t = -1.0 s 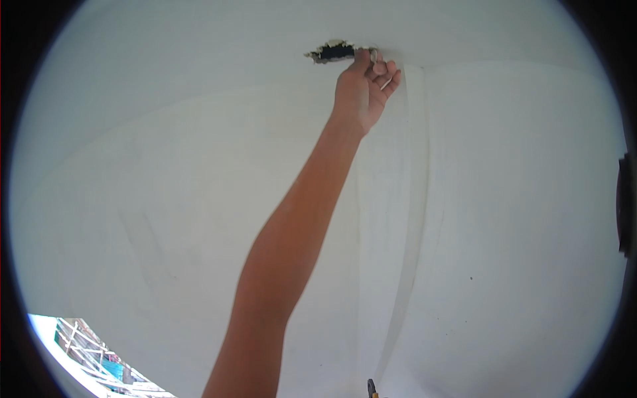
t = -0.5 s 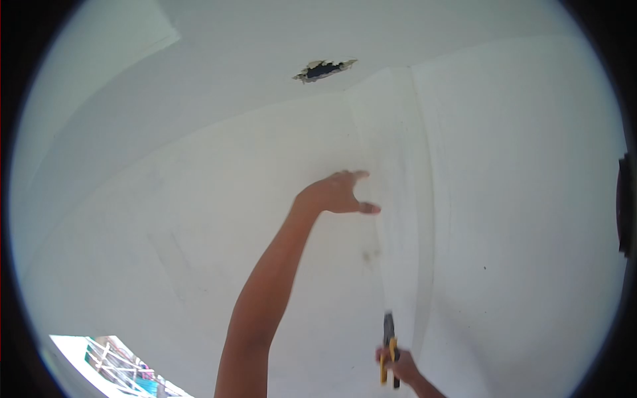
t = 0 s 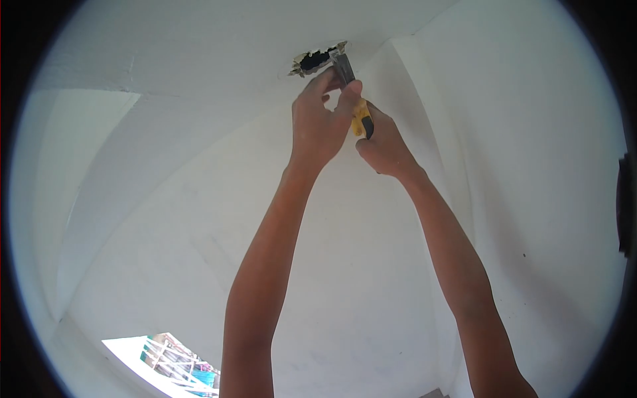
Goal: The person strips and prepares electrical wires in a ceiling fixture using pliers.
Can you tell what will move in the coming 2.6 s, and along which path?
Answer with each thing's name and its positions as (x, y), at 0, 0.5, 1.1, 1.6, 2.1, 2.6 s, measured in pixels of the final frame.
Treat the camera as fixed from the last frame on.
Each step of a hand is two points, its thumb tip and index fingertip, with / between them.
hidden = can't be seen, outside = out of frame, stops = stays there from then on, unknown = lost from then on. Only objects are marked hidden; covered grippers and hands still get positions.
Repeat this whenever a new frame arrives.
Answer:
yellow and black pliers: (355, 97) (335, 82) (318, 86) (320, 82) (323, 81) (326, 83)
left hand: (362, 83)/(345, 74) (334, 68)/(325, 61) (320, 66)/(307, 63) (324, 69)/(310, 65) (325, 66)/(314, 60) (328, 66)/(315, 61)
right hand: (369, 137)/(350, 103) (352, 123)/(324, 91) (323, 133)/(311, 127) (317, 123)/(306, 112) (324, 124)/(306, 108) (325, 122)/(310, 116)

